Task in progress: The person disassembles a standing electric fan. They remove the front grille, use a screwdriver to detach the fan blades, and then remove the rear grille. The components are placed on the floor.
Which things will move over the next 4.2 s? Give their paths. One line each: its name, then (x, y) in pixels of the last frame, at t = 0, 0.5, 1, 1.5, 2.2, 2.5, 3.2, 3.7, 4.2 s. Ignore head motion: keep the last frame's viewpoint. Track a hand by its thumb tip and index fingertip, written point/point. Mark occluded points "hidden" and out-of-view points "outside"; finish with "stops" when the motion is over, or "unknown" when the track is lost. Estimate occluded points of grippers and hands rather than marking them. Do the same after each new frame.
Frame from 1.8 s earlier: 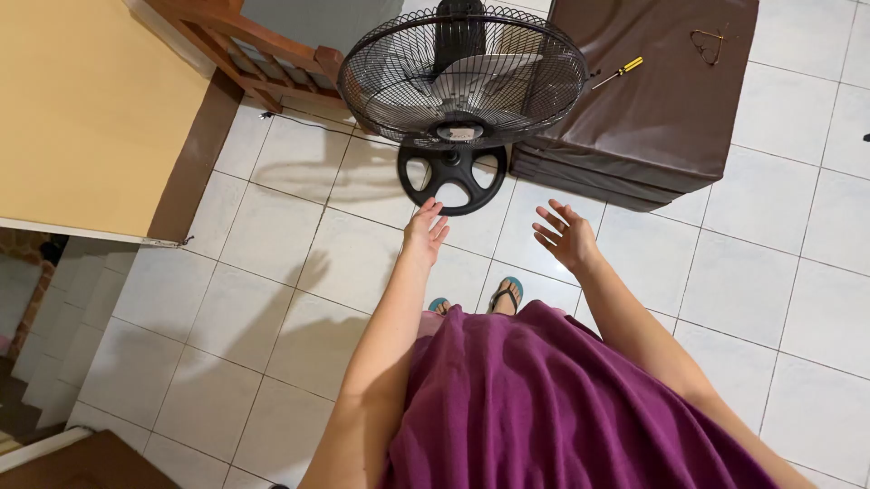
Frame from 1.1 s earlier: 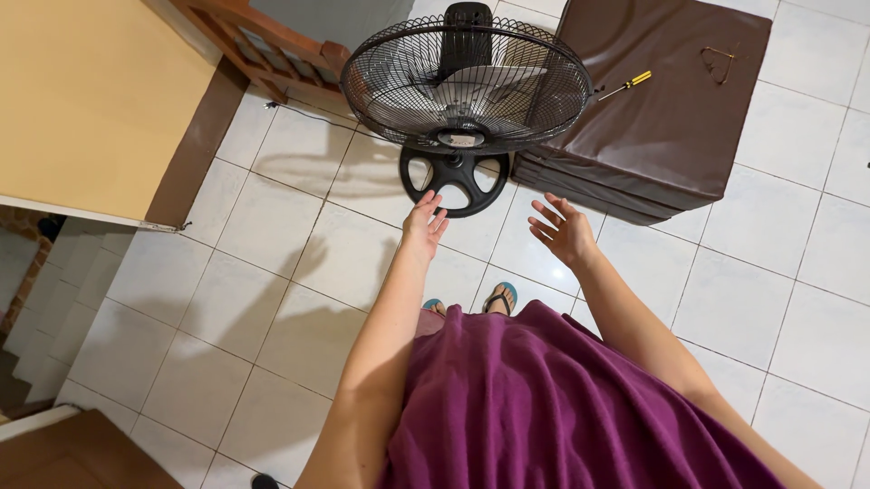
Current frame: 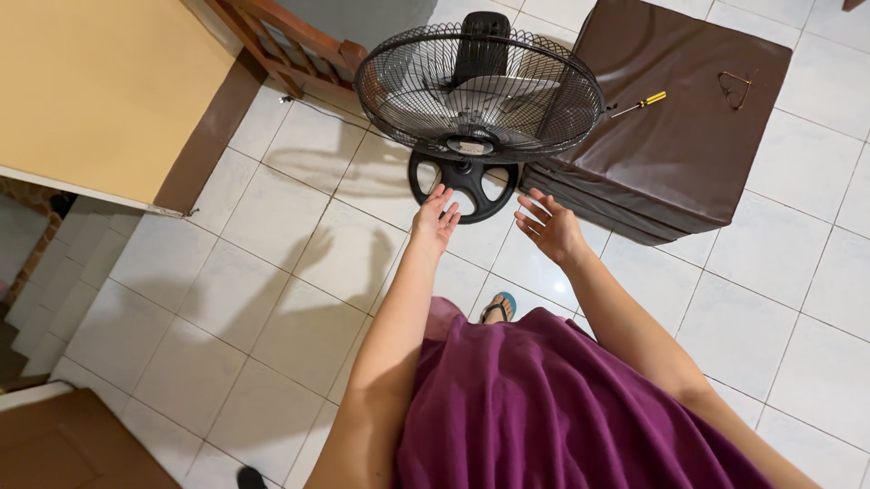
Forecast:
black wire front fan grille: (474, 120) (474, 120) (474, 120) (474, 120) (474, 120) (474, 120) (442, 130) stops
black standing fan with rear grille: (478, 83) (478, 83) (478, 83) (478, 83) (478, 83) (478, 83) (451, 98) stops
left hand: (440, 197)/(442, 186) (427, 184)/(432, 173) (425, 178)/(430, 170) (434, 172)/(442, 164) (468, 147)/(478, 138) (517, 141)/(534, 127) (542, 144)/(574, 102) (544, 137)/(573, 101) (535, 153)/(563, 129)
right hand: (552, 197)/(530, 191) (533, 186)/(514, 178) (529, 191)/(511, 182) (523, 187)/(511, 179) (546, 146)/(542, 135) (576, 126)/(572, 117) (576, 126)/(569, 132) (583, 125)/(568, 133) (583, 141)/(564, 140)

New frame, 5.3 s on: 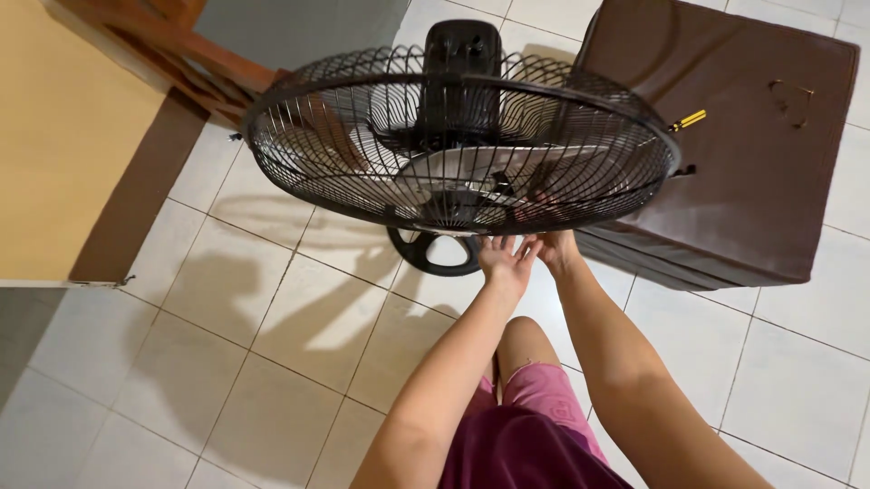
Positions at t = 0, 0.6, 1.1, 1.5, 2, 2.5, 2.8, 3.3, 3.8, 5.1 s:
black wire front fan grille: (458, 179) (465, 171) (471, 215) (472, 237) (463, 230) (454, 234) (462, 214) (486, 188) (471, 195) (518, 211)
black standing fan with rear grille: (458, 122) (466, 119) (471, 154) (473, 166) (466, 161) (450, 161) (459, 139) (484, 127) (477, 134) (509, 153)
left hand: (486, 235)/(503, 224) (484, 230)/(514, 214) (480, 252)/(507, 238) (444, 268)/(456, 251) (408, 242)/(425, 234) (349, 230)/(294, 209) (306, 188)/(292, 177) (316, 163)/(337, 167) (323, 152)/(332, 160) (360, 195)/(389, 201)
right hand: (547, 196)/(533, 200) (539, 202)/(532, 207) (538, 231)/(526, 230) (540, 271)/(520, 265) (496, 258)/(471, 267) (424, 264)/(413, 241) (321, 180)/(286, 133) (278, 154)/(270, 128) (280, 145)/(292, 144) (355, 256)/(339, 234)

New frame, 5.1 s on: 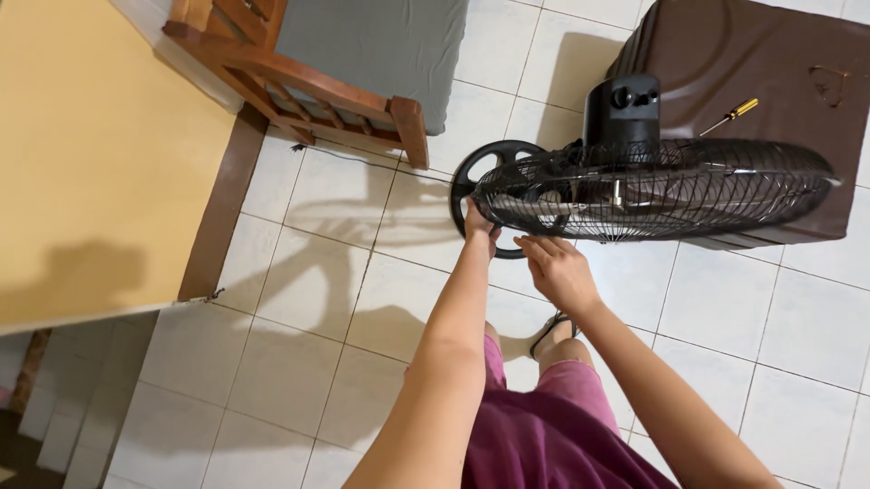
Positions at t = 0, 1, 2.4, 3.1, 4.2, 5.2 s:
black wire front fan grille: (650, 206) (635, 198) (577, 214) (579, 216) (588, 212) (594, 321)
black standing fan with rear grille: (621, 158) (612, 147) (572, 158) (569, 160) (548, 132) (548, 132)
left hand: (469, 199)/(491, 201) (484, 195)/(492, 190) (437, 218)/(449, 204) (422, 199)/(421, 192) (428, 192)/(427, 205) (466, 261)/(483, 262)
right hand: (531, 253)/(518, 238) (518, 221)/(524, 224) (696, 224)/(676, 227) (736, 194)/(695, 181) (763, 202)/(723, 190) (772, 372)/(754, 333)

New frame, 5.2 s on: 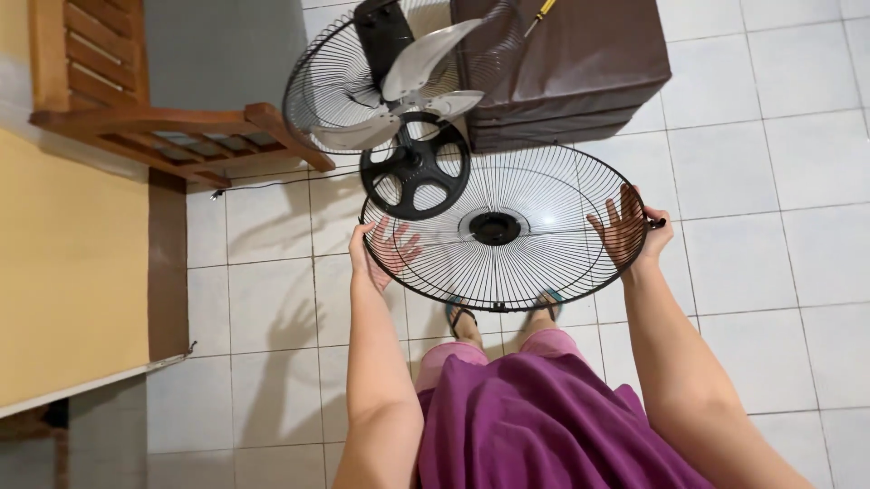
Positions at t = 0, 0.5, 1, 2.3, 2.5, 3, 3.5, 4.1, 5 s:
black wire front fan grille: (496, 227) (562, 231) (634, 224) (814, 219) (831, 220) (829, 213) (780, 194) (722, 195) (731, 193)
left hand: (371, 219)/(391, 216) (443, 250)/(456, 240) (525, 252)/(536, 236) (742, 256)/(710, 225) (761, 259)/(725, 230) (774, 251)/(738, 239) (722, 241)/(700, 222) (675, 232)/(660, 220) (705, 235)/(677, 224)
right hand: (649, 210)/(632, 185) (778, 231)/(700, 211) (784, 262)/(761, 251) outside outside outside (867, 252)/(866, 243) (787, 239)/(791, 230) (789, 231)/(799, 221)

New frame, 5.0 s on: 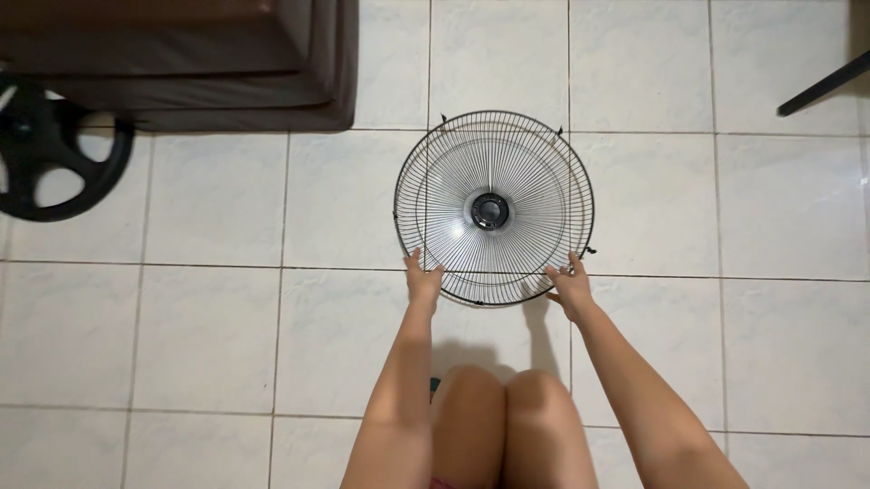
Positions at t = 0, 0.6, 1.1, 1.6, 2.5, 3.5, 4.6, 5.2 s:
black wire front fan grille: (491, 211) (517, 198) stops
left hand: (442, 270)/(415, 252) (502, 364)/(482, 328) (338, 486)/(331, 428) outside/(22, 478) outside (80, 1)/(105, 5) outside outside
right hand: (548, 269)/(573, 255) (690, 377)/(684, 338) (628, 439)/(604, 377) outside/(227, 419) outside outside outside outside

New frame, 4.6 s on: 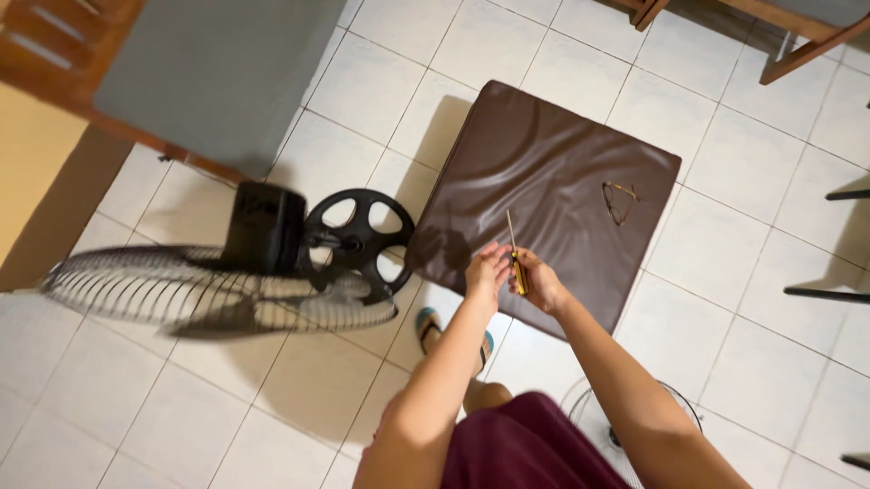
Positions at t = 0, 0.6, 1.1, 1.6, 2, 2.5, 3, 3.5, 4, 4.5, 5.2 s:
silver fan blades: (245, 321) (245, 321) (245, 321) (247, 285) (250, 276) (212, 273) (236, 270) (237, 266) (217, 274) (208, 279) (227, 275)
yellow-handled screwdriver: (515, 258) (443, 339) (318, 355) (304, 337) (283, 341) (259, 328) (284, 324) (267, 302) (270, 290) (273, 289) (285, 284)
left hand: (495, 253)/(496, 244) (431, 314)/(439, 300) (325, 311)/(338, 295) (282, 259)/(315, 258) (305, 263)/(322, 258) (289, 268)/(292, 250) (288, 254)/(306, 253) (302, 262)/(315, 255) (282, 270)/(276, 260) (274, 268)/(287, 254) (281, 264)/(291, 252)
right hand: (523, 254)/(505, 251) (452, 330)/(438, 323) (324, 354)/(320, 339) (311, 344)/(310, 337) (291, 350)/(301, 347) (266, 336)/(281, 334) (289, 332)/(303, 329) (277, 315)/(288, 299) (283, 300)/(286, 288) (285, 299)/(288, 288) (290, 290)/(300, 281)

